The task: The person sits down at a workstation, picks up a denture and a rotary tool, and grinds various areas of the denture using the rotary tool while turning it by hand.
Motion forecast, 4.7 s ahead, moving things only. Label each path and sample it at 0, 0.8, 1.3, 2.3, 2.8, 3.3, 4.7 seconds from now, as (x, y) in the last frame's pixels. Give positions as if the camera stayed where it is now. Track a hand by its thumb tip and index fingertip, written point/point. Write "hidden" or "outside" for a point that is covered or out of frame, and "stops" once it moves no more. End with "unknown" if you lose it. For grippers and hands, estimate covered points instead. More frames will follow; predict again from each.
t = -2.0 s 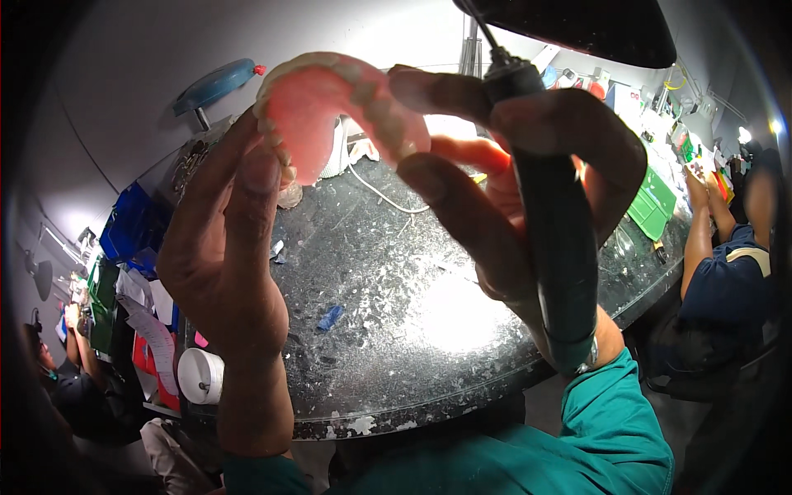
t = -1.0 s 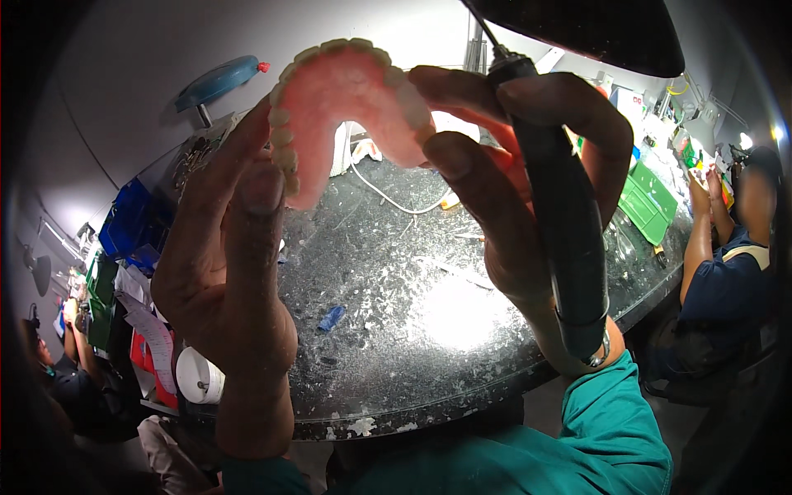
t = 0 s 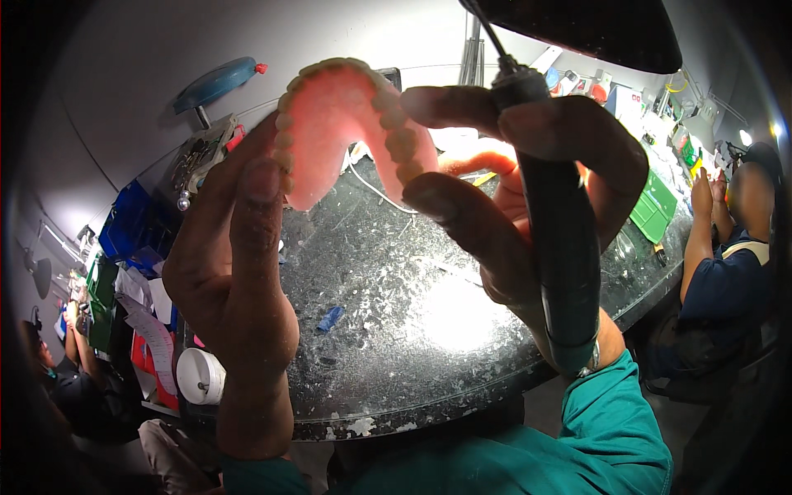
pink denture with white teeth: (343, 114) (339, 232) (376, 259) stops
gray rotary grinding tool: (557, 220) (492, 356) (453, 343) stops
left hand: (255, 176)/(270, 119) (334, 260)/(322, 220) (357, 283)/(351, 242) (363, 282)/(353, 249) stops
right hand: (417, 174)/(449, 70) (424, 317)/(408, 308) (395, 327)/(397, 300) (402, 323)/(399, 298) (398, 332)/(395, 309) stops

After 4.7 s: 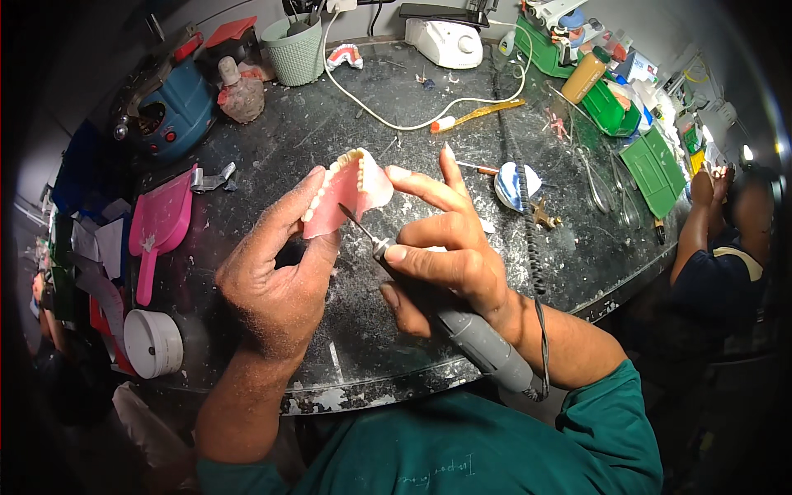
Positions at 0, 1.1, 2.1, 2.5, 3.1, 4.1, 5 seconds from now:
gray rotary grinding tool: (453, 318) (453, 326) (454, 318) (454, 333) (452, 332) (455, 336) (459, 324)
right hand: (379, 295)/(380, 267) (381, 323)/(376, 274) (378, 305)/(380, 268) (377, 308)/(379, 278) (374, 314)/(370, 283) (380, 328)/(375, 285) (378, 306)/(375, 278)

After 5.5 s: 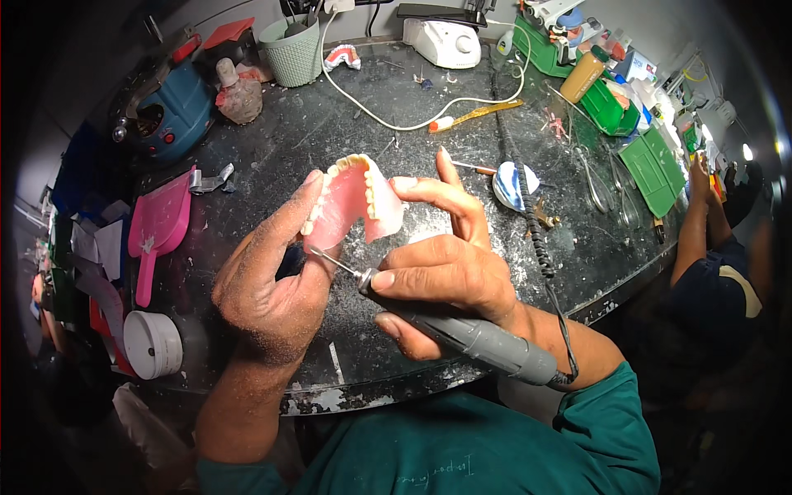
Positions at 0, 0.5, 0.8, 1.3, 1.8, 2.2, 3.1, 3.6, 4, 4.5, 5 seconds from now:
pink denture with white teeth: (351, 197) (351, 197) (351, 197) (352, 197) (343, 198) (346, 198) (373, 220) (320, 229) (315, 230) (309, 212) (303, 207)
gray rotary grinding tool: (458, 330) (456, 326) (455, 326) (458, 320) (458, 336) (465, 324) (503, 264) (482, 310) (468, 331) (458, 334) (455, 332)
left hand: (320, 221)/(313, 178) (318, 224)/(314, 179) (322, 221)/(315, 180) (319, 224)/(313, 177) (324, 225)/(310, 176) (325, 220)/(311, 176) (353, 237)/(339, 171) (343, 259)/(312, 179) (336, 246)/(304, 180) (324, 222)/(301, 175) (318, 212)/(298, 171)
right hand: (381, 306)/(376, 282) (382, 304)/(379, 279) (382, 300)/(378, 274) (382, 302)/(383, 274) (379, 315)/(380, 286) (387, 306)/(388, 275) (409, 234)/(435, 197) (406, 281)/(421, 237) (388, 306)/(390, 274) (381, 322)/(382, 267) (375, 328)/(376, 272)

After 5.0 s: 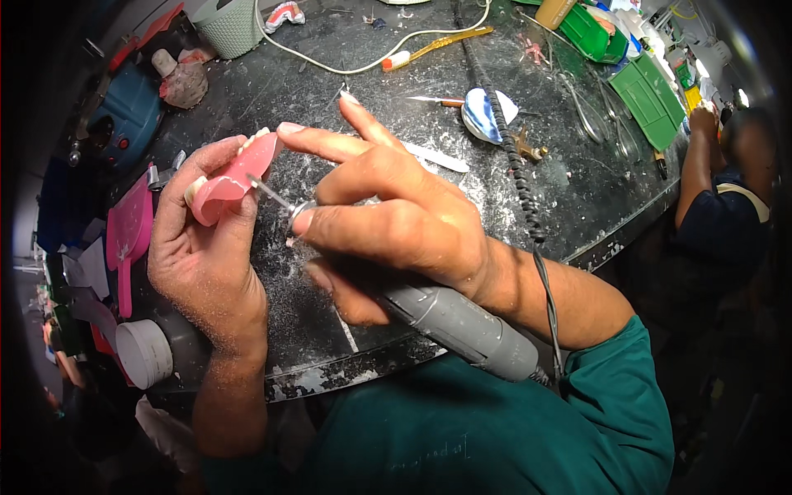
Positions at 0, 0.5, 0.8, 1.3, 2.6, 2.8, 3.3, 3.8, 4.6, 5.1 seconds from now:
pink denture with white teeth: (233, 178) (237, 176) (236, 177) (238, 177) (236, 187) (233, 189) (230, 196) (229, 207) (226, 208) (292, 169)
gray rotary grinding tool: (418, 301) (415, 299) (412, 299) (414, 296) (417, 308) (417, 310) (426, 321) (425, 325) (434, 339) (463, 159)
left hand: (250, 180)/(221, 140) (252, 179)/(227, 141) (254, 182)/(228, 143) (254, 182)/(229, 149) (261, 170)/(219, 163) (253, 169)/(213, 165) (243, 175)/(209, 170) (229, 190)/(199, 172) (247, 167)/(219, 169) (302, 179)/(271, 144)
right hand: (324, 304)/(304, 238) (330, 288)/(302, 236) (327, 293)/(303, 235) (315, 281)/(304, 233) (317, 296)/(303, 248) (316, 288)/(306, 254) (326, 311)/(311, 272) (323, 317)/(310, 278) (340, 371)/(313, 302) (340, 150)/(347, 97)

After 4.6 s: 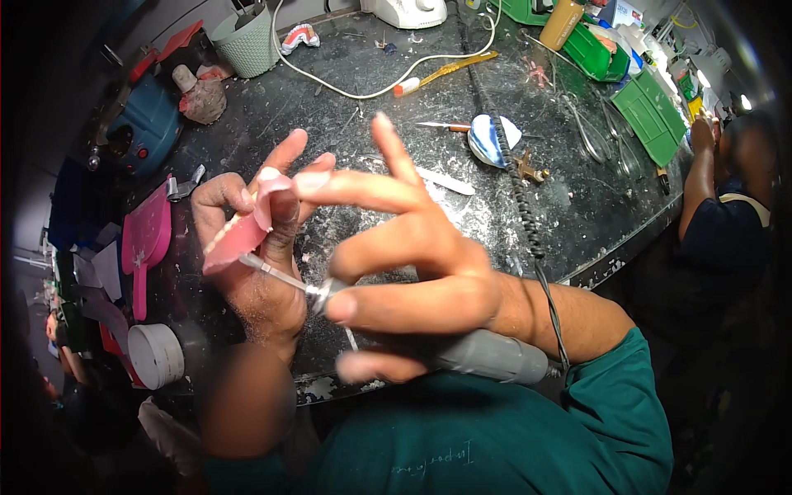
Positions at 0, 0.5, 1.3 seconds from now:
pink denture with white teeth: (251, 224) (313, 191) (276, 168)
gray rotary grinding tool: (439, 346) (468, 186) (436, 286)
left hand: (273, 189)/(244, 188) (322, 200)/(293, 166) (256, 205)/(227, 179)
right hand: (353, 375)/(333, 311) (358, 176)/(364, 126) (344, 257)/(331, 218)

